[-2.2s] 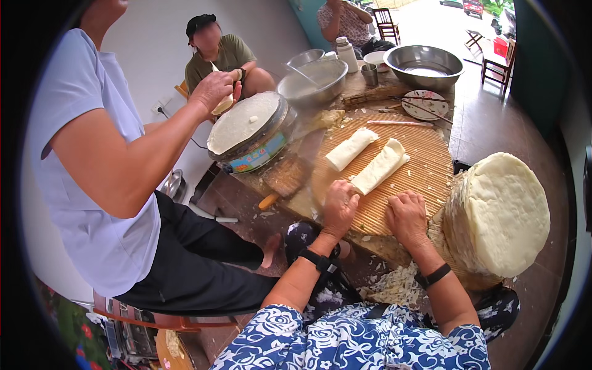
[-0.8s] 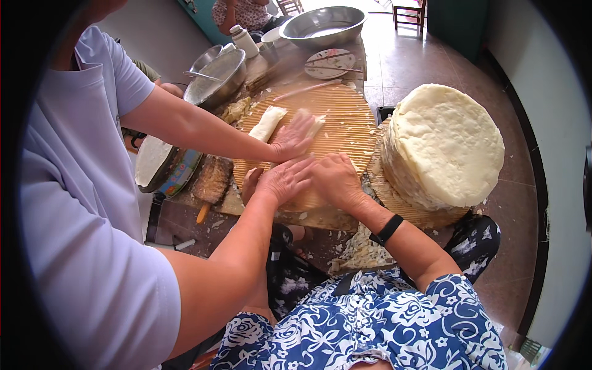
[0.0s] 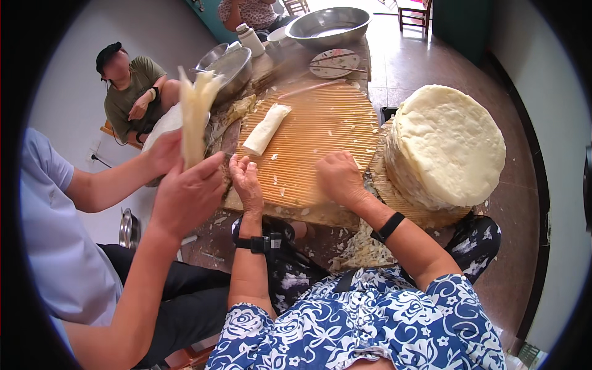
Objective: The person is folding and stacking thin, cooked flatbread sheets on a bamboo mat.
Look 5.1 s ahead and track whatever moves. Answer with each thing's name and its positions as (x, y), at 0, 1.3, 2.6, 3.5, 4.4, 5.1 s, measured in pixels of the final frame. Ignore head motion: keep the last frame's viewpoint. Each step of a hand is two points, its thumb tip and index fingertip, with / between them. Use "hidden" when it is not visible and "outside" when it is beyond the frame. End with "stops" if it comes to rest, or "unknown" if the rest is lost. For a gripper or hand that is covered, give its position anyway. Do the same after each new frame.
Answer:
small folded flatbread roll: (266, 129) (285, 96) (325, 64) stops
left hand: (251, 161)/(244, 152) (280, 97)/(282, 98) (300, 93)/(300, 96) (276, 182)/(261, 169) (279, 154)/(266, 144) (246, 154)/(247, 147)
right hand: (323, 171)/(324, 172) (325, 175)/(326, 172) (325, 178)/(325, 175) (369, 191)/(364, 182) (345, 151)/(346, 149) (274, 141)/(275, 140)

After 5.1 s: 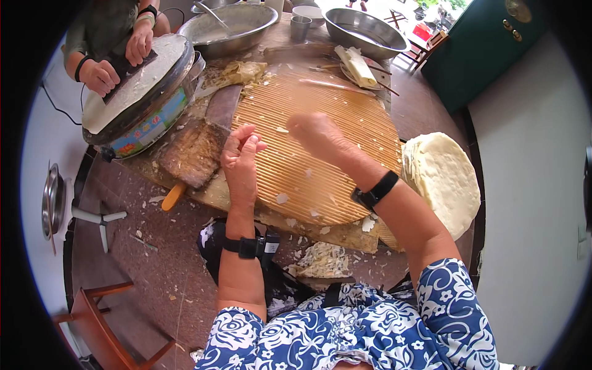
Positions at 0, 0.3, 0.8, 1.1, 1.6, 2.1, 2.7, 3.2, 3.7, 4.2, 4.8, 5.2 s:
small flatbread scrap: (282, 129) (289, 155) (339, 328) hidden hidden hidden hidden hidden hidden hidden hidden hidden
left hand: (252, 137)/(254, 127) (254, 140)/(256, 132) (254, 136)/(255, 128) (262, 136)/(264, 127) (264, 134)/(266, 125) (263, 137)/(265, 128) (263, 136)/(265, 127) (268, 142)/(271, 134) (278, 140)/(280, 134) (284, 147)/(284, 140) stops
right hand: (290, 131)/(288, 129) (286, 131)/(285, 130) (365, 314)/(353, 311) outside (405, 231)/(402, 228) (382, 232)/(383, 230) (361, 232)/(368, 219) (387, 224)/(387, 218) (362, 167)/(363, 140) (355, 166)/(359, 153) (354, 163)/(357, 152) (355, 160)/(357, 154)

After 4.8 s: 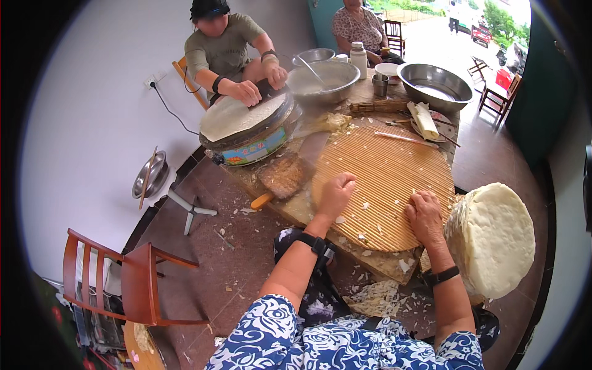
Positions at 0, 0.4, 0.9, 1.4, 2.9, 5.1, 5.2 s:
left hand: (353, 182)/(355, 179) (353, 181)/(353, 179) (356, 187)/(357, 181) (345, 243)/(348, 240) (323, 239)/(331, 236) (344, 187)/(346, 184) (343, 187)/(346, 183)

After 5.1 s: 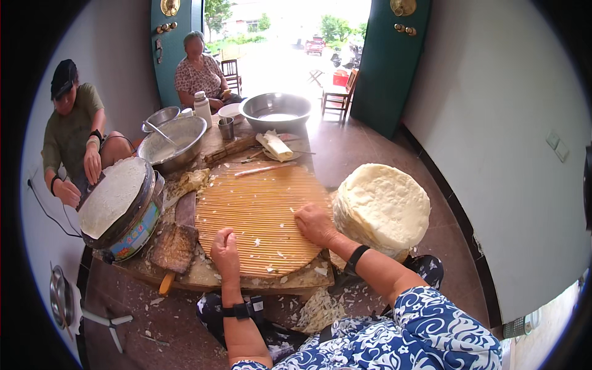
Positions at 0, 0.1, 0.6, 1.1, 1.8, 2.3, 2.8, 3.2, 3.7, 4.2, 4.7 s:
left hand: (231, 235)/(231, 232) (230, 235)/(231, 231) (225, 234)/(227, 231) (229, 235)/(228, 229) (232, 241)/(222, 224) (236, 237)/(232, 227) (237, 236)/(236, 228) (240, 237)/(240, 230) stops

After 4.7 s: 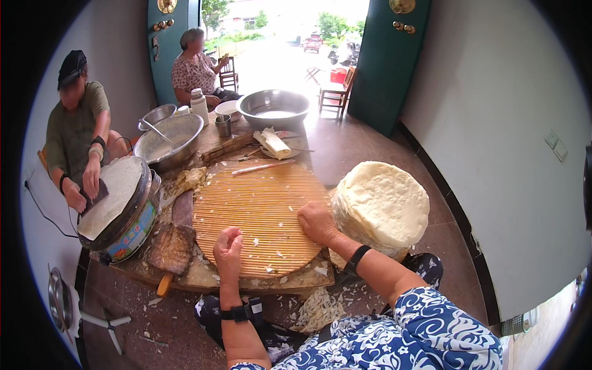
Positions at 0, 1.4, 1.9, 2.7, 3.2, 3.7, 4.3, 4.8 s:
left hand: (239, 236)/(239, 230) (239, 237)/(238, 230) (229, 235)/(230, 229) (226, 235)/(226, 229) (229, 235)/(229, 229) (228, 234)/(228, 229) (228, 234)/(229, 229) (234, 233)/(235, 229)
right hand: (302, 215)/(303, 215) (302, 214)/(303, 214) (301, 215)/(302, 214) (302, 216)/(303, 215) (302, 215)/(303, 215) (302, 215)/(303, 214) (300, 216)/(302, 214) (331, 87)/(321, 72)

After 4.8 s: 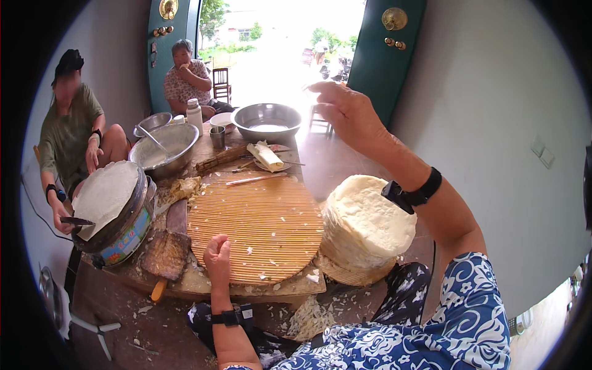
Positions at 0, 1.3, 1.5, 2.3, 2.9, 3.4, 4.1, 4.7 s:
thin round flatbread sheet: (105, 199) (105, 199) (105, 199) (105, 199) (105, 199) (105, 199) (211, 228) (255, 245)
left hand: (226, 242)/(227, 238) (225, 238)/(225, 233) (226, 237)/(226, 232) (202, 250)/(202, 243) (197, 253)/(197, 247) (192, 254)/(191, 246) (168, 249)/(175, 232) (180, 255)/(187, 241)
right hand: (322, 105)/(314, 90) (272, 247)/(266, 239) (270, 242)/(266, 236) (158, 192)/(157, 175) (162, 177)/(170, 175) (149, 240)/(128, 217) (240, 234)/(233, 230) (293, 272)/(288, 267)

